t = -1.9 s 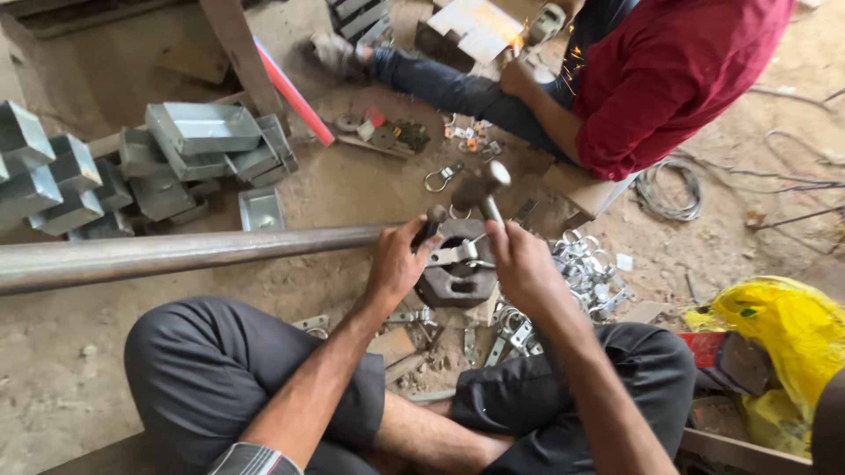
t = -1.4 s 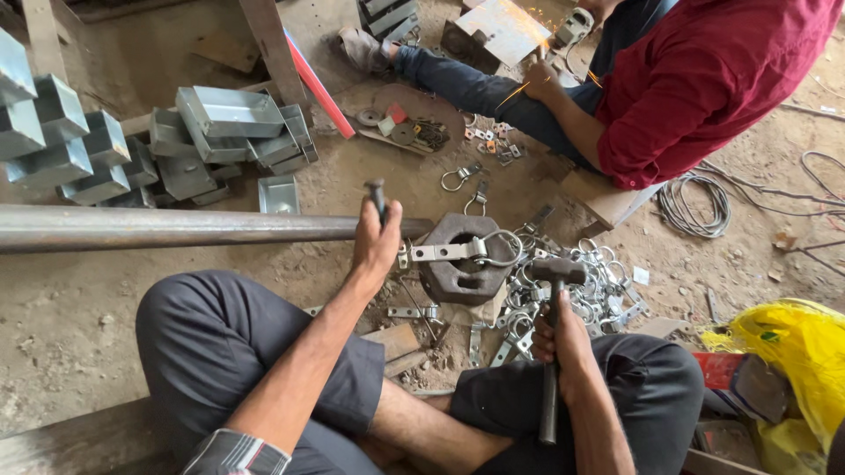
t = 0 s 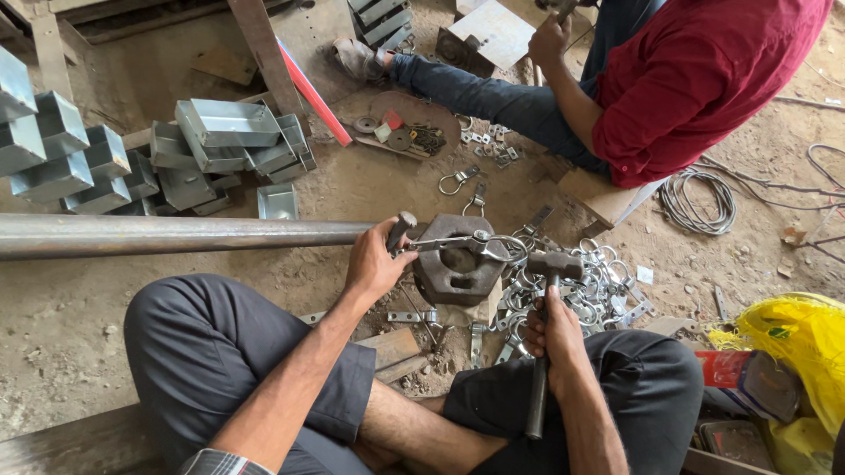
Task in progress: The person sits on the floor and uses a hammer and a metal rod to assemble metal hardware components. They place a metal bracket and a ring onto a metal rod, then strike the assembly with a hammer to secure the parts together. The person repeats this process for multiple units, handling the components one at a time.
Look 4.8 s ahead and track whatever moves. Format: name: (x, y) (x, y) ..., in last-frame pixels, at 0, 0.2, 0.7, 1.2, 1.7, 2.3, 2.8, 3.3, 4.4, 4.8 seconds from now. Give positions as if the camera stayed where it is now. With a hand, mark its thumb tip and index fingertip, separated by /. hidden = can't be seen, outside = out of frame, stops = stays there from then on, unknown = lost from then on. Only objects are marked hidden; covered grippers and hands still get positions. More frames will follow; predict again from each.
short metal punch rod: (399, 231) (401, 232) (407, 238) (420, 253) (415, 254) (394, 236) (381, 230) (381, 228) (394, 233) (385, 232)
metal bracket with ring: (473, 243) (475, 243) (479, 248) (475, 268) (475, 256) (464, 248) stops
left hand: (416, 254)/(400, 244) (416, 252)/(405, 241) (416, 241)/(410, 237) (413, 239)/(420, 243) (414, 237)/(408, 249) (399, 252)/(392, 250) (407, 250)/(391, 250) (404, 234)/(392, 246) (411, 253)/(396, 250) (411, 248)/(395, 249)
right hand: (553, 287)/(538, 309) (554, 287)/(538, 309) (552, 287)/(537, 308) (552, 288)/(538, 305) (554, 283)/(539, 300) (555, 281)/(538, 300) (551, 280)/(535, 298) (553, 278)/(536, 296) (554, 278)/(534, 291) (558, 280)/(542, 297)

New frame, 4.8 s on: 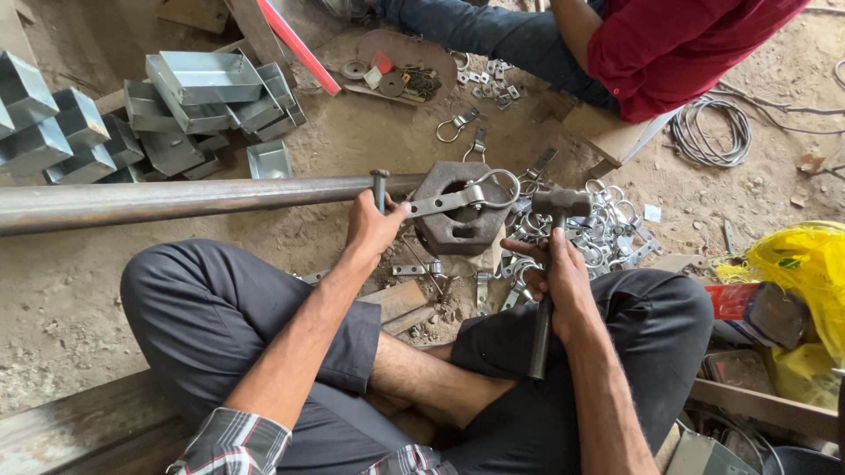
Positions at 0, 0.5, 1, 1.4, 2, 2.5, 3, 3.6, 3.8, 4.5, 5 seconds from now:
steel hammer: (560, 224) (560, 223) (563, 219) (561, 219) (565, 220) (558, 220) (530, 200) (510, 215) (532, 237) (533, 242) (533, 244)
short metal punch rod: (379, 190) (411, 180) (413, 179) (415, 180) (418, 180) (431, 184) (436, 190) (430, 187) (404, 170) (412, 180) (420, 183)
left hand: (407, 206)/(391, 208) (426, 190)/(424, 180) (431, 195)/(430, 185) (432, 195)/(431, 186) (436, 195)/(434, 184) (442, 198)/(437, 184) (446, 202)/(443, 185) (442, 198)/(437, 182) (421, 176)/(421, 171) (430, 194)/(429, 184) (432, 197)/(427, 184)
right hand: (564, 229)/(547, 248) (563, 228)/(548, 247) (566, 225)/(548, 245) (564, 226)/(546, 245) (568, 225)/(550, 244) (558, 230)/(541, 251) (530, 221)/(524, 241) (514, 233)/(504, 260) (538, 251)/(519, 274) (537, 255)/(517, 278) (537, 257)/(516, 282)

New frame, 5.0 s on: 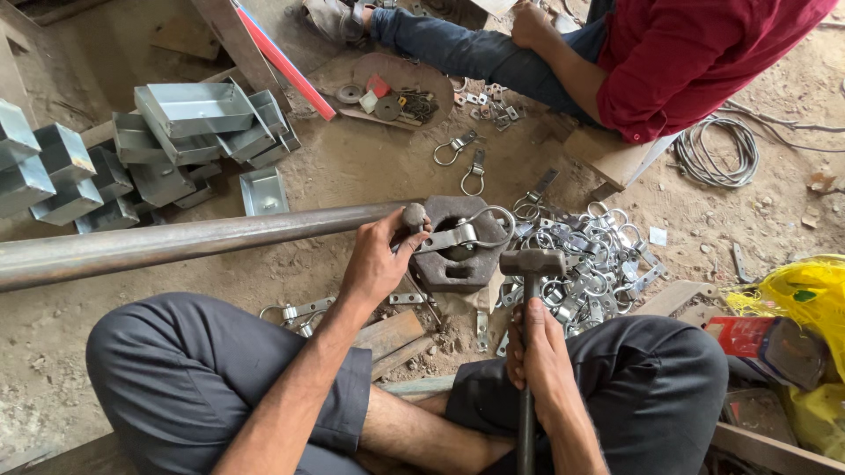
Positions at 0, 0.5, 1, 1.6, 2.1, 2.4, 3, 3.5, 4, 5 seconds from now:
steel hammer: (532, 286) (521, 281) (459, 240) (509, 270) (523, 290) (509, 291) stops
short metal punch rod: (413, 220) (420, 219) (416, 226) (436, 222) (391, 202) (396, 205) (387, 190) (391, 221) (396, 230) (406, 231)
metal bracket with ring: (462, 235) (461, 235) (446, 241) (465, 243) (456, 228) stops
left hand: (425, 236)/(421, 221) (429, 234)/(425, 216) (431, 238)/(428, 222) (436, 234)/(435, 222) (407, 213)/(406, 204) (412, 215)/(412, 208) (398, 199)/(401, 195) (393, 234)/(389, 218) (404, 248)/(392, 230) (404, 226)/(393, 231)
right hand: (536, 301)/(514, 326) (523, 299)/(508, 325) (461, 268)/(460, 282) (503, 289)/(499, 305) (527, 307)/(515, 333) (513, 307)/(497, 330) stops

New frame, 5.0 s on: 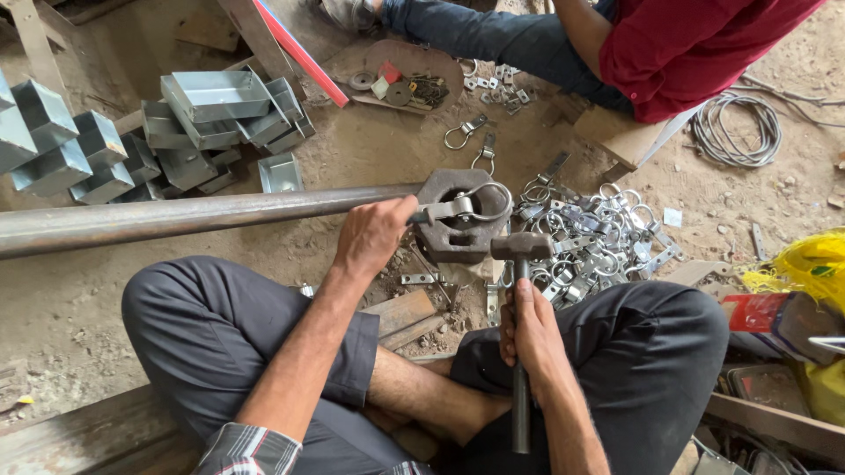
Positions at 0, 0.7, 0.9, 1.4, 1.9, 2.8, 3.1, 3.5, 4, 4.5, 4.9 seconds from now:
steel hammer: (522, 269) (524, 267) (523, 267) (524, 267) (522, 267) (522, 267) (523, 266) (525, 265) (519, 254) (468, 193) (746, 123)
short metal punch rod: (416, 214) (373, 178) (382, 181) (398, 179) (408, 181) (405, 176) (406, 173) (416, 177) (423, 183) (424, 190) (432, 188)
left hand: (414, 209)/(404, 214) (387, 182)/(379, 172) (394, 189)/(383, 174) (412, 188)/(409, 176) (424, 193)/(419, 180) (421, 185)/(414, 173) (423, 182)/(414, 172) (431, 187)/(424, 178) (437, 191)/(426, 176) (440, 195)/(432, 185) (441, 196)/(438, 180)
right hand: (521, 282)/(504, 306) (525, 279)/(506, 307) (524, 280)/(507, 305) (526, 279)/(507, 304) (524, 279)/(505, 305) (523, 278)/(505, 303) (526, 279)/(511, 307) (526, 278)/(511, 304) (521, 274)/(506, 302) (464, 219)/(469, 234) (508, 207)/(510, 183)

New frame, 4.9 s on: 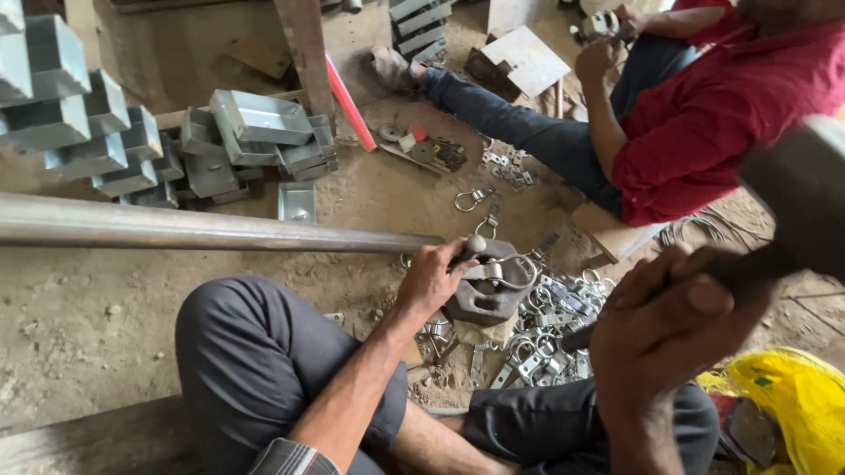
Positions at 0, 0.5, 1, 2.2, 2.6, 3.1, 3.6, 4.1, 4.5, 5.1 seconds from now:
steel hammer: (759, 267) (553, 324) (544, 334) (549, 329) (550, 328) (552, 326) (550, 326) (549, 326) (545, 326) (512, 261)
short metal punch rod: (467, 252) (456, 242) (448, 237) (441, 234) (443, 232) (445, 232) (448, 234) (450, 234) (450, 239) (457, 251)
left hand: (475, 261)/(473, 246) (472, 250)/(464, 241) (462, 249)/(456, 238) (456, 245)/(451, 235) (459, 244)/(453, 234) (461, 241)/(453, 235) (461, 245)/(456, 235) (462, 246)/(456, 236) (464, 250)/(455, 240) (473, 256)/(464, 245)
right hand: (552, 287)/(556, 268) (555, 342)/(539, 366) (547, 347)/(529, 369) (552, 341)/(526, 361) (552, 340)/(529, 359) (554, 337)/(533, 358) (552, 337)/(530, 358) (550, 336)/(527, 358) (548, 338)/(526, 360) (502, 288)/(513, 284)

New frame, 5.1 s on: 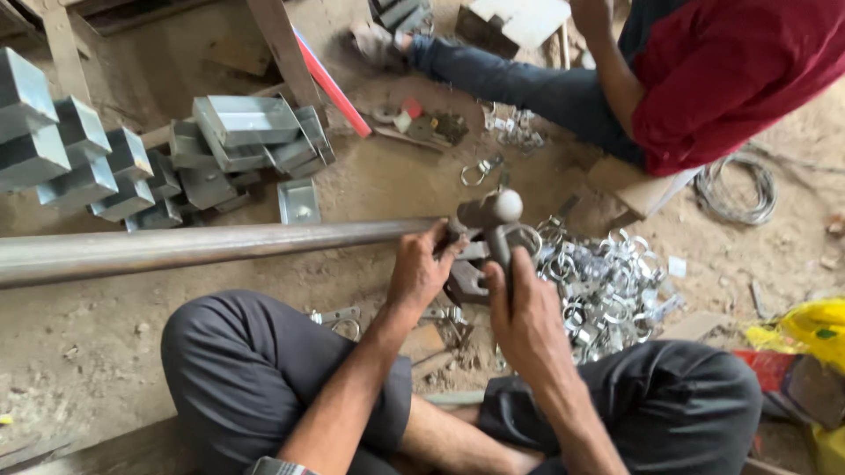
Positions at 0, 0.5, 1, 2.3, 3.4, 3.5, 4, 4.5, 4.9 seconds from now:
steel hammer: (499, 245) (577, 240) (543, 330) (529, 329) (531, 327) stops
short metal punch rod: (448, 237) (462, 236) (432, 227) (428, 219) (429, 219) (430, 218) (431, 218) (419, 215) (421, 216)
metal bracket with ring: (479, 248) (497, 250) (487, 250) (485, 248) (486, 247) stops
left hand: (464, 241)/(456, 230) (470, 242)/(464, 231) (446, 234)/(443, 225) (439, 228)/(437, 214) (441, 228)/(439, 215) (443, 228)/(439, 215) (441, 227)/(439, 215) (429, 218)/(427, 211) (432, 218)/(429, 210)
right hand: (489, 277)/(504, 270) (512, 266)/(515, 262) (538, 346)/(528, 367) (528, 340)/(515, 365) (530, 339)/(516, 362) stops

